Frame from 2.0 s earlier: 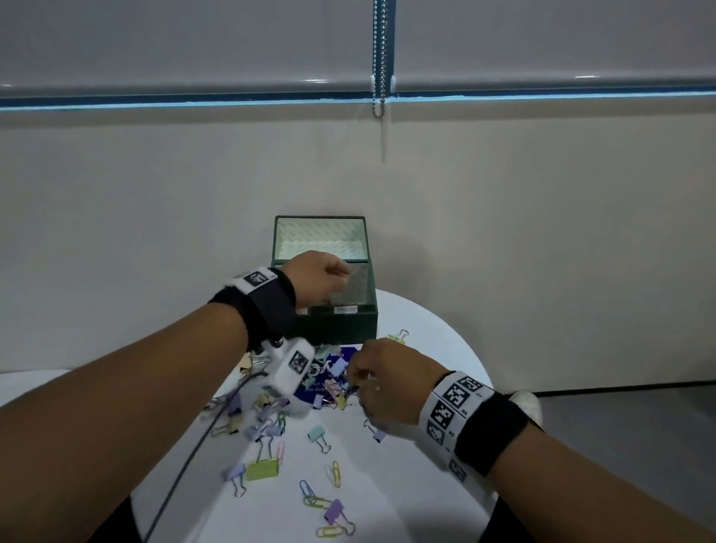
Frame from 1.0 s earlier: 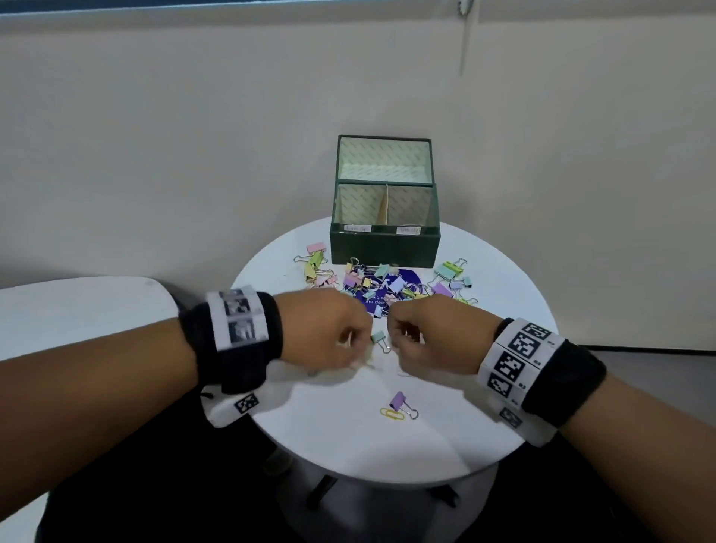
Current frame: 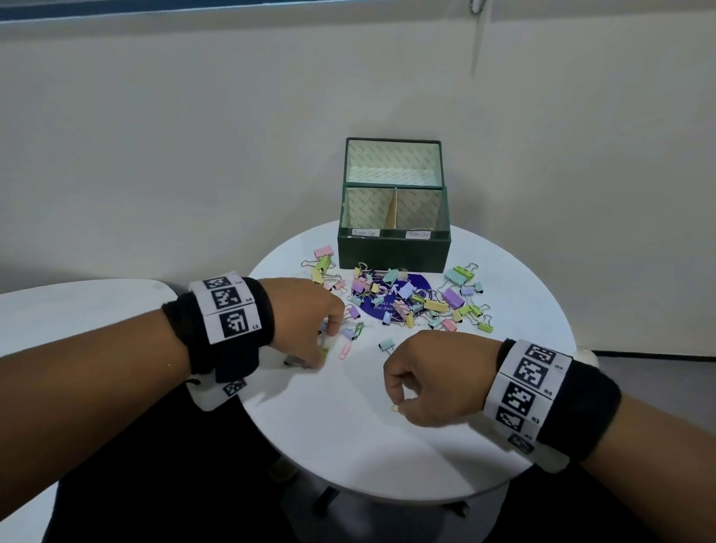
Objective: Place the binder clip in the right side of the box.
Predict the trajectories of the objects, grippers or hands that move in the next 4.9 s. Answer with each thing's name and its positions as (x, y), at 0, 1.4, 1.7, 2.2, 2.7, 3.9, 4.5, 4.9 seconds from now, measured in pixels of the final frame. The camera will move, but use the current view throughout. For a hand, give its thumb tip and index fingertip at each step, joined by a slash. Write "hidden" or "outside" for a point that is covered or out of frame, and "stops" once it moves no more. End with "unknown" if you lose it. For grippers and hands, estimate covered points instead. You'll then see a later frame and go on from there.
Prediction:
left hand: (322, 360)/(330, 335) (366, 346)/(353, 342) (416, 212)/(408, 220) (366, 240)/(370, 234) (369, 345)/(355, 318) (321, 290)/(315, 278) (327, 284)/(331, 283) (350, 283)/(345, 286)
right hand: (395, 402)/(396, 398) (412, 367)/(414, 372) (412, 368)/(411, 372) (403, 300)/(413, 316) (409, 206)/(400, 197) (372, 314)/(375, 317) (472, 253)/(464, 255) (483, 288)/(480, 282)

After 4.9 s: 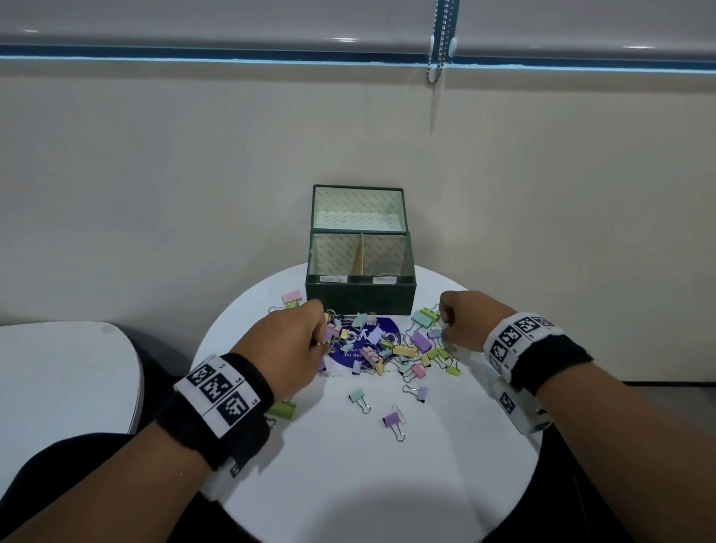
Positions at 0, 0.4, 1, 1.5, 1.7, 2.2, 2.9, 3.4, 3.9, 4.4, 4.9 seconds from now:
small teal binder clip: (358, 397) (358, 397) (348, 394) (354, 389) (348, 347) (335, 266) hidden hidden hidden hidden hidden
small lavender binder clip: (421, 393) (421, 393) (380, 306) hidden hidden hidden hidden hidden hidden hidden hidden
pink binder clip: (291, 297) (291, 297) (291, 297) (291, 297) (291, 297) (291, 297) (291, 297) (290, 306) (290, 315) (289, 325) hidden
lime green binder clip: (430, 315) (430, 315) (430, 315) (430, 315) (430, 315) (430, 315) (430, 315) (433, 316) (426, 285) (418, 246) hidden
left hand: (322, 334)/(317, 338) (341, 362)/(328, 361) (366, 409)/(366, 395) (362, 388)/(350, 389) (360, 368)/(349, 369) (345, 247)/(339, 238) (273, 302)/(287, 276) (290, 325)/(302, 319) (284, 320)/(287, 311) (291, 330)/(291, 319) (288, 322)/(281, 315)
right hand: (451, 332)/(448, 326) (438, 331)/(443, 341) (378, 317)/(386, 309) (363, 271)/(358, 267) (408, 391)/(406, 382) (408, 407)/(410, 403) (395, 248)/(394, 250) (446, 329)/(420, 315) (416, 326)/(416, 310) (401, 274)/(409, 261) (348, 257)/(336, 229)

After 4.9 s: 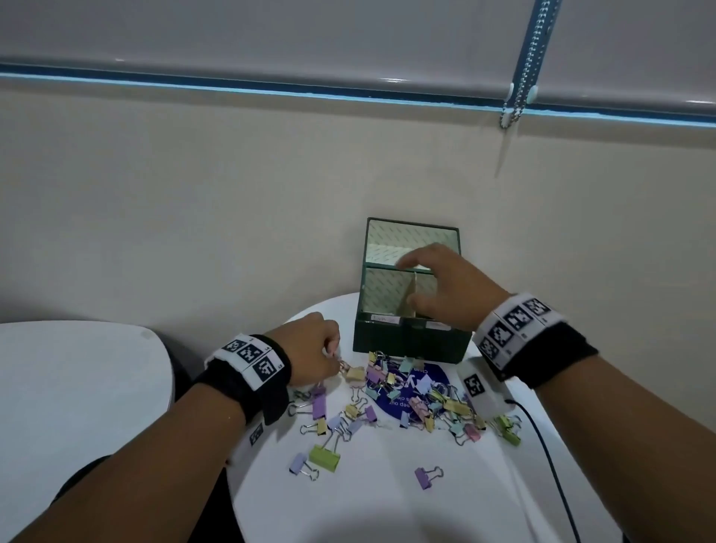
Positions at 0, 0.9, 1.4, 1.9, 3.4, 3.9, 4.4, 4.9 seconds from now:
large purple binder clip: (475, 399) (475, 399) (472, 407) hidden hidden hidden (385, 308) (385, 308)
pale orange binder clip: (355, 373) (355, 373) (394, 367) (391, 350) hidden hidden hidden hidden
yellow binder clip: (456, 408) (456, 408) (456, 408) (456, 408) (454, 366) (388, 282) hidden hidden
left hand: (337, 360)/(330, 352) (392, 297)/(408, 272) (376, 361)/(364, 352) (362, 338)/(369, 325) (347, 277)/(364, 269) (296, 400)/(320, 365) (305, 395)/(310, 394) (311, 374)/(321, 363)
right hand: (408, 301)/(396, 270) (498, 397)/(479, 392) (463, 391)/(474, 392) (472, 401)/(467, 386) (448, 381)/(462, 371) (372, 296)/(383, 272) (377, 360)/(365, 361) (384, 378)/(363, 364)

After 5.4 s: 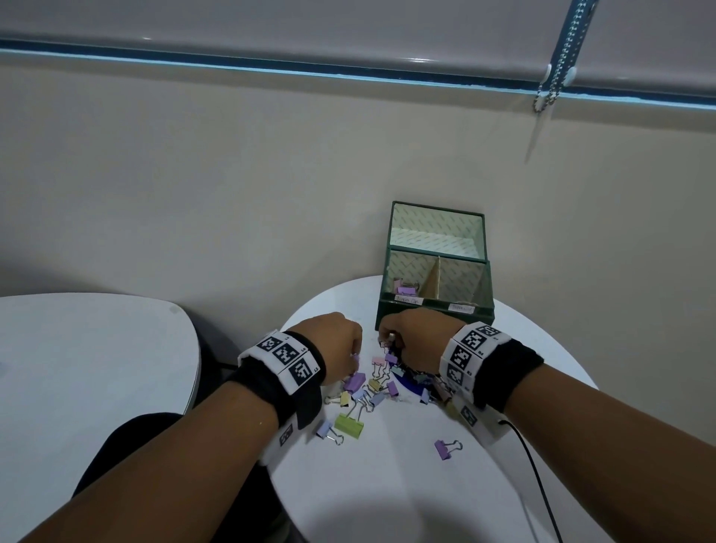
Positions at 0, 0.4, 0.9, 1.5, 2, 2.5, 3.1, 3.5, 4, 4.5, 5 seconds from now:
left hand: (359, 357)/(356, 352) (354, 335)/(357, 328) (348, 330)/(359, 329) (359, 307)/(370, 312) (412, 266)/(421, 265) (412, 368)/(413, 359) (403, 343)/(392, 332) (407, 352)/(408, 346) (400, 378)/(414, 368) (410, 374)/(402, 359) (417, 275)/(413, 266)
right hand: (409, 348)/(385, 342) (386, 332)/(384, 339) (406, 279)/(397, 279) (533, 351)/(509, 353) (487, 371)/(482, 361) (493, 369)/(500, 374) (481, 385)/(485, 384) (484, 371)/(490, 374) (483, 354)/(496, 360) (483, 350)/(495, 356) (445, 265)/(449, 272)

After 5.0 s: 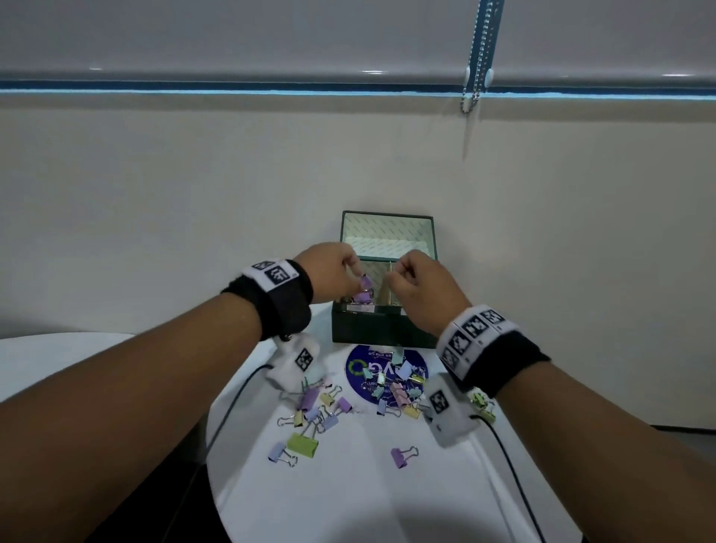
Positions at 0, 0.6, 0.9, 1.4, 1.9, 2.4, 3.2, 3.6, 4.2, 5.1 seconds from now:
left hand: (364, 285)/(359, 275) (333, 381)/(339, 367) (332, 370)/(327, 368) (335, 404)/(328, 386) (330, 377)/(328, 376) (349, 311)/(344, 310) (303, 404)/(307, 394) (313, 424)/(305, 421) (299, 418)/(316, 408) (277, 384)/(309, 385)
right hand: (388, 272)/(393, 279) (371, 364)/(367, 365) (369, 373)/(364, 367) (375, 402)/(383, 392) (353, 293)/(355, 267) (506, 375)/(481, 374) (486, 372)/(471, 369) (471, 396)/(466, 393) (478, 362)/(465, 370) (477, 365)/(473, 377)

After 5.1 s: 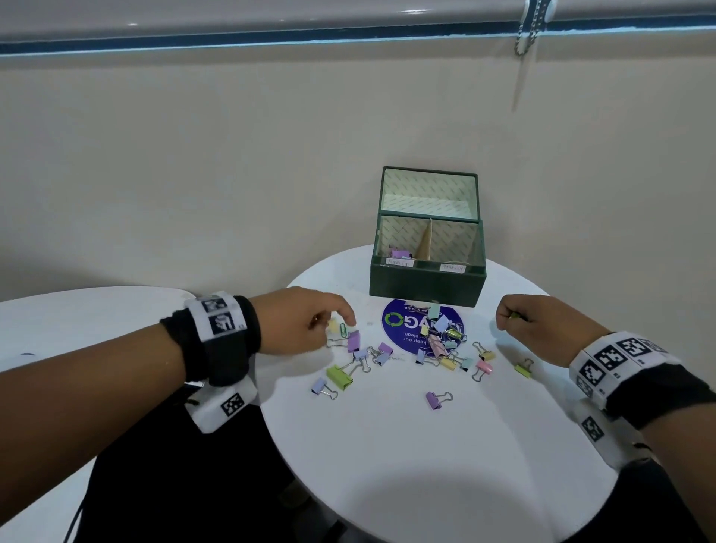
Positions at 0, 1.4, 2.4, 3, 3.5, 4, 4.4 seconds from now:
purple binder clip: (354, 341) (354, 341) (354, 341) (354, 341) (354, 341) (354, 341) (382, 337)
left hand: (318, 326)/(347, 329) (374, 264)/(383, 261) (343, 309)/(351, 321) (349, 311)/(347, 313) (391, 241)/(399, 243) (407, 290)/(411, 291) (388, 365)/(397, 349)
right hand: (515, 320)/(510, 332) (440, 223)/(438, 228) (464, 313)/(452, 314) (439, 338)/(420, 329) (432, 349)/(418, 331) (426, 343)/(418, 329) (423, 345)/(419, 336)

